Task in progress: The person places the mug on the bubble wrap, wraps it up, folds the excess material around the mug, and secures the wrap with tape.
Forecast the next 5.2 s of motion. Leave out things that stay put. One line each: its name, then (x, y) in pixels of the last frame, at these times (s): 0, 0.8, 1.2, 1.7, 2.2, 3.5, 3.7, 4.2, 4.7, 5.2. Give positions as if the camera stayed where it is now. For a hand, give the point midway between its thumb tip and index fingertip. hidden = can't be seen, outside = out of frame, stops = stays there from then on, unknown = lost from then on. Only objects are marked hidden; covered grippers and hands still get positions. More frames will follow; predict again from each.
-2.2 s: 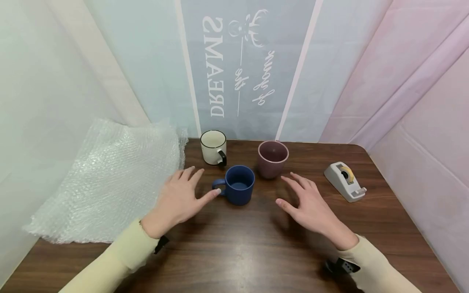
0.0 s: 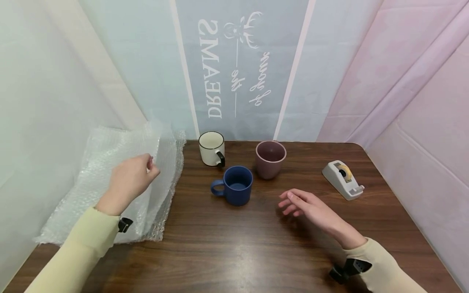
clear bubble wrap sheet: (117, 167) (145, 156) (184, 165) (208, 177) (226, 188) (257, 234) (258, 236) (258, 237) (258, 236) (261, 234)
left hand: (151, 171) (167, 175) (198, 197) (224, 237) (231, 263) (219, 239) (221, 244) (223, 247) (225, 243) (227, 237)
right hand: (288, 197) (290, 197) (290, 197) (294, 187) (292, 162) (326, 225) (329, 230) (326, 246) (287, 220) (265, 183)

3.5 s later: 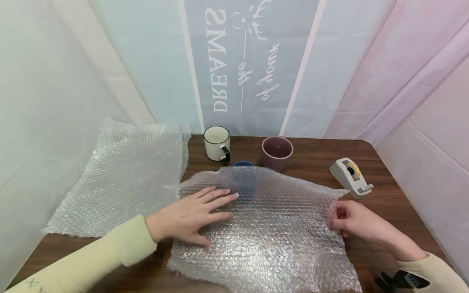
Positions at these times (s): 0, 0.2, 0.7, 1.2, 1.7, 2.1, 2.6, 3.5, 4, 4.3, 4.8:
blue mug: (242, 180) (242, 180) (242, 180) (242, 180) (242, 180) (241, 167) (237, 168) (251, 155) (265, 173) (262, 195) (258, 209)
left hand: (224, 236) (227, 241) (229, 243) (230, 240) (233, 234) (233, 234) (233, 234) (229, 233) (229, 230) (229, 228) (230, 226)
right hand: (334, 224) (337, 229) (335, 246) (294, 218) (272, 180) (242, 165) (234, 169) (247, 147) (264, 166) (259, 192) (254, 209)

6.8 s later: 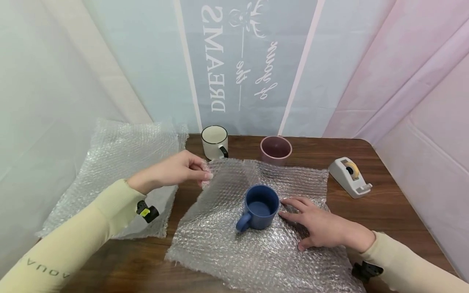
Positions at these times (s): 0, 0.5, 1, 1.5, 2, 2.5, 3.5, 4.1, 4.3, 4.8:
clear bubble wrap sheet: (260, 233) (262, 233) (263, 234) (262, 233) (263, 234) (263, 234) (264, 233) (253, 228) (252, 227) (250, 223)
left hand: (212, 180) (240, 182) (264, 200) (253, 209) (252, 210) (251, 210) (251, 211) (251, 210) (251, 210) (251, 197)
right hand: (292, 233) (292, 233) (289, 233) (292, 235) (298, 235) (332, 248) (336, 240) (311, 200) (298, 194) (281, 193)

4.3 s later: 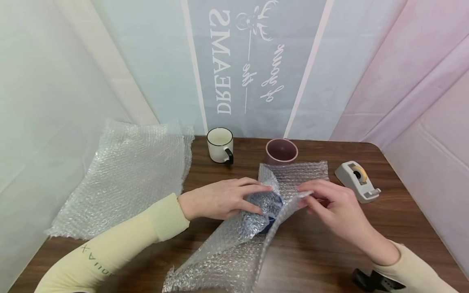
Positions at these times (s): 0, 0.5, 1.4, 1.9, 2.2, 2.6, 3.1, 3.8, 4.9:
clear bubble wrap sheet: (256, 228) (255, 224) (255, 222) (255, 222) (256, 223) (256, 222) (254, 221) (257, 214) (258, 212)
left hand: (256, 212) (256, 199) (247, 191) (227, 233) (220, 250) (213, 250) (206, 238) (231, 206) (252, 191)
right hand: (304, 195) (287, 195) (273, 224) (272, 223) (273, 222) (273, 222) (272, 222) (268, 222) (273, 215)

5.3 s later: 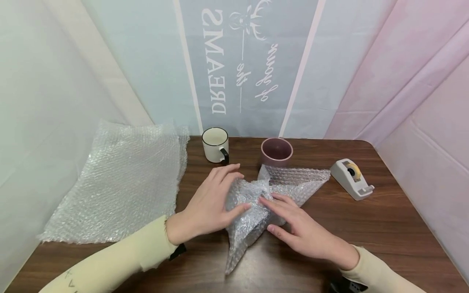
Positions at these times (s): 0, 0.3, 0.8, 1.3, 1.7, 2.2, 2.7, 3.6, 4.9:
left hand: (250, 192) (252, 202) (257, 204) unknown
right hand: (268, 215) (268, 216) (272, 214) (298, 213) (309, 211) (311, 200) (314, 205) (280, 209) (262, 220)

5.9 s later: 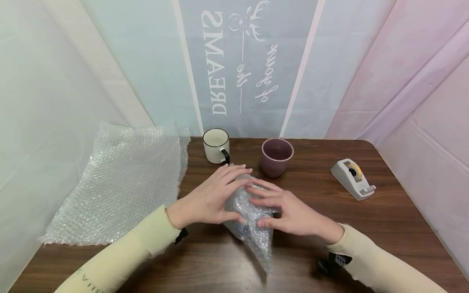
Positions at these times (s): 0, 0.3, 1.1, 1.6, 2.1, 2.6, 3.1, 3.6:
left hand: (253, 204) (253, 201) (251, 206) (254, 214) stops
right hand: (256, 214) (253, 221) (257, 217) (259, 223) (295, 201) (373, 175) (373, 181) (376, 187)

